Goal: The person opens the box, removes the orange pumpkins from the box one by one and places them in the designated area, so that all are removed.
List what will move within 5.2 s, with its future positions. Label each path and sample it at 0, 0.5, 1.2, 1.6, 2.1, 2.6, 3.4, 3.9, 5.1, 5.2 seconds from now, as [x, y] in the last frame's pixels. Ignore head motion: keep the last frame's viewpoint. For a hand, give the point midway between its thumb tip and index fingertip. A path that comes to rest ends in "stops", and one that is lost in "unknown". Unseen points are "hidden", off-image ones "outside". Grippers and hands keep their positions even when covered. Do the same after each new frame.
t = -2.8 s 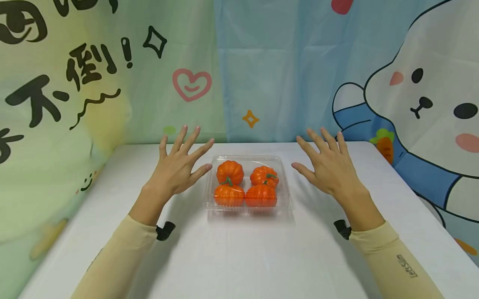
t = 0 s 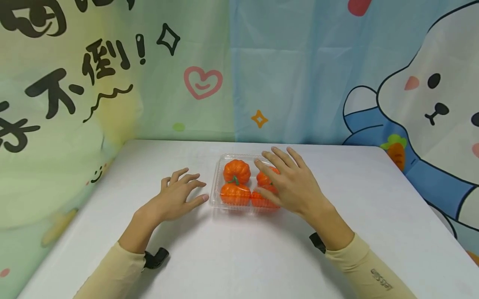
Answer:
left hand: [213, 190] [215, 194] [215, 202] stops
right hand: [261, 175] [250, 183] [235, 197] [230, 200] [235, 202] [236, 200] [238, 195] [242, 191] [268, 191] [271, 192]

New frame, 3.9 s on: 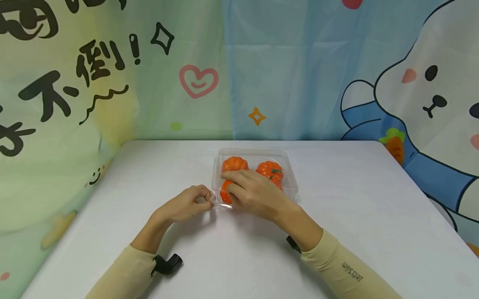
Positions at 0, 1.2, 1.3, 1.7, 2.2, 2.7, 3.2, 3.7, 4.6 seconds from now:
clear plastic clamshell box: [253, 178] [250, 178] [250, 178] [251, 178] [250, 177] [251, 176] [250, 176] [250, 174] [250, 168]
right hand: [239, 189] [266, 189] [269, 189] [277, 195] [277, 191] [278, 189] [282, 186] [285, 166] [297, 135]

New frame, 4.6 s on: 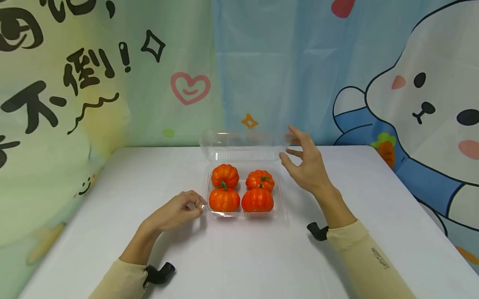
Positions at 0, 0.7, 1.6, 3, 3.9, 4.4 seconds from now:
small orange pumpkin: [257, 200] [257, 200] [257, 200] [257, 200] [257, 200] [265, 210]
right hand: [289, 142] [285, 145] [279, 155] [272, 183] [268, 195] [266, 204]

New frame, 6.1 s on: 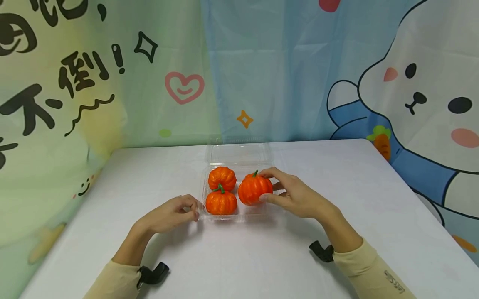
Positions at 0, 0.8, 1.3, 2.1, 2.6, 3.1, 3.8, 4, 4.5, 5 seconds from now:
small orange pumpkin: [255, 189] [266, 183] [275, 175] [293, 165] [302, 161] [308, 158] [303, 155] stops
right hand: [263, 187] [272, 181] [282, 175] [298, 165] [308, 161] [314, 160] [310, 157] stops

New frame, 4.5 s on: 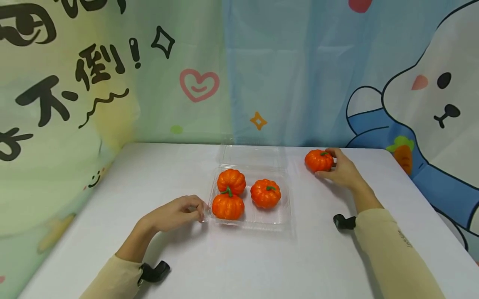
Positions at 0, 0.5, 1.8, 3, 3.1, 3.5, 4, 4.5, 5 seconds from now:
right hand: [324, 161] [323, 161] [309, 164] [288, 184] [288, 184] [282, 187] [278, 189] [272, 192] [270, 193]

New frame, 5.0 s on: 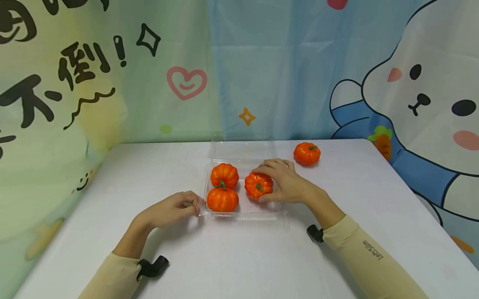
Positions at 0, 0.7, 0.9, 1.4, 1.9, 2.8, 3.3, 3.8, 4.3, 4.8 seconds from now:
small orange pumpkin: [259, 185] [266, 179] [272, 176] [287, 168] [303, 166] [313, 172] [315, 175] stops
right hand: [261, 186] [267, 180] [272, 178] [286, 171] [304, 167] [315, 170] [318, 171] [319, 171] stops

